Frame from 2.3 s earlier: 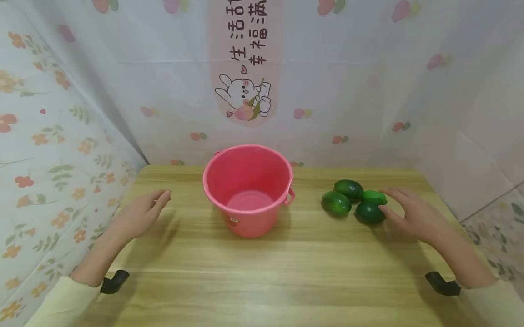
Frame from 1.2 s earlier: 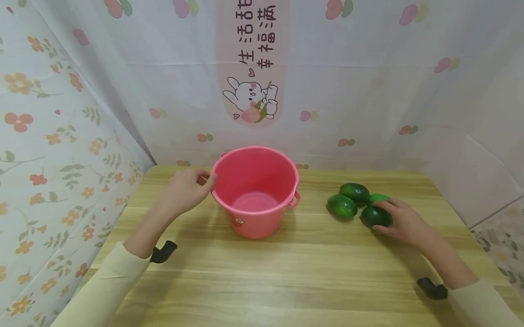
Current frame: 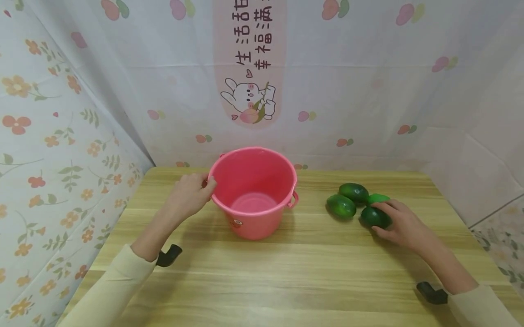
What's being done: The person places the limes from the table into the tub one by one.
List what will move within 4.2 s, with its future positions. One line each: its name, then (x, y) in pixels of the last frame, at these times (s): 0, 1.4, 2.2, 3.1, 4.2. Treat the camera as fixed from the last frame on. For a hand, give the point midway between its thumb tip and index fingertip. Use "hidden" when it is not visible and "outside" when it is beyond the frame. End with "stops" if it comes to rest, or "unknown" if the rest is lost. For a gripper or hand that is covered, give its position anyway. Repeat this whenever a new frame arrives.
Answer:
dark green lime: (375, 217) (375, 205) (371, 198) (362, 189) (351, 180)
right hand: (377, 219) (379, 206) (374, 199) (367, 190) (355, 183)

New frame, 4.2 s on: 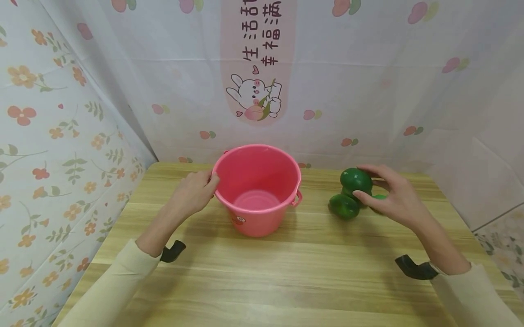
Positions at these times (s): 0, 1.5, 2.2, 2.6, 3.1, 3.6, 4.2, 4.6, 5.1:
dark green lime: (356, 181) (341, 174) (328, 170) (320, 171) (308, 169) (293, 169) (276, 191) (260, 196) (260, 196)
right hand: (360, 183) (346, 177) (331, 173) (323, 173) (310, 171) (294, 171) (280, 178) (288, 174) (308, 173)

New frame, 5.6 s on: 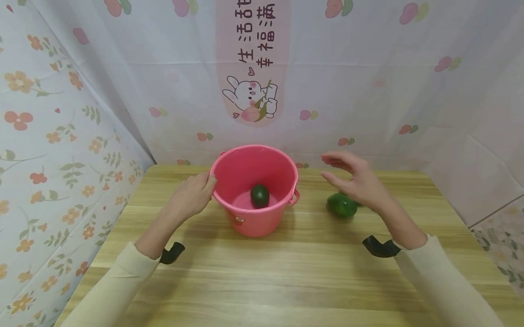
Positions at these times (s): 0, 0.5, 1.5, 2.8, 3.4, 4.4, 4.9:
glossy green lime: (341, 206) (341, 206) (341, 206) (340, 205) (339, 205) (338, 196) (334, 189)
right hand: (326, 169) (339, 171) (359, 176) (343, 206) (343, 206) (342, 198) (339, 192)

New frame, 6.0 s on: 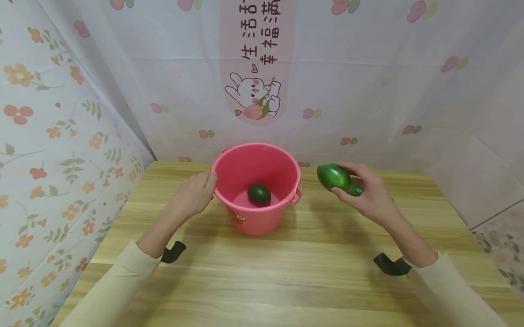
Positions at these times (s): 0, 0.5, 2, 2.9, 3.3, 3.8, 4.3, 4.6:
glossy green lime: (333, 177) (332, 173) (317, 159) (306, 155) (299, 153) (292, 153) (285, 153) (279, 153)
right hand: (339, 180) (337, 176) (324, 162) (312, 158) (305, 156) (297, 155) (291, 154) (285, 155)

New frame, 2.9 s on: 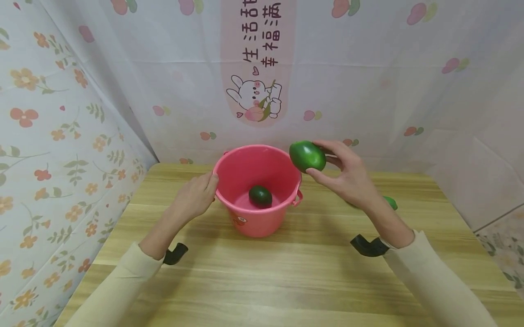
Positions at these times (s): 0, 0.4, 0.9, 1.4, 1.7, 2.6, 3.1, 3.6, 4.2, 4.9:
glossy green lime: (307, 156) (300, 155) (293, 154) (286, 155) (280, 155) (248, 205) stops
right hand: (313, 160) (305, 158) (298, 156) (292, 156) (286, 157) (296, 158) (315, 160) (330, 164) (340, 166) (352, 170)

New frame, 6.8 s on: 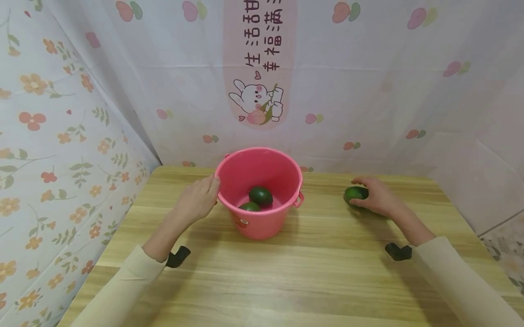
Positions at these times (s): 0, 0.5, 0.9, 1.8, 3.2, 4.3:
two-tone green lime: (357, 196) (355, 196) (356, 193) (361, 187) (355, 180) (350, 176)
right hand: (355, 192) (354, 196) (355, 193) (358, 187) (353, 179) (346, 176)

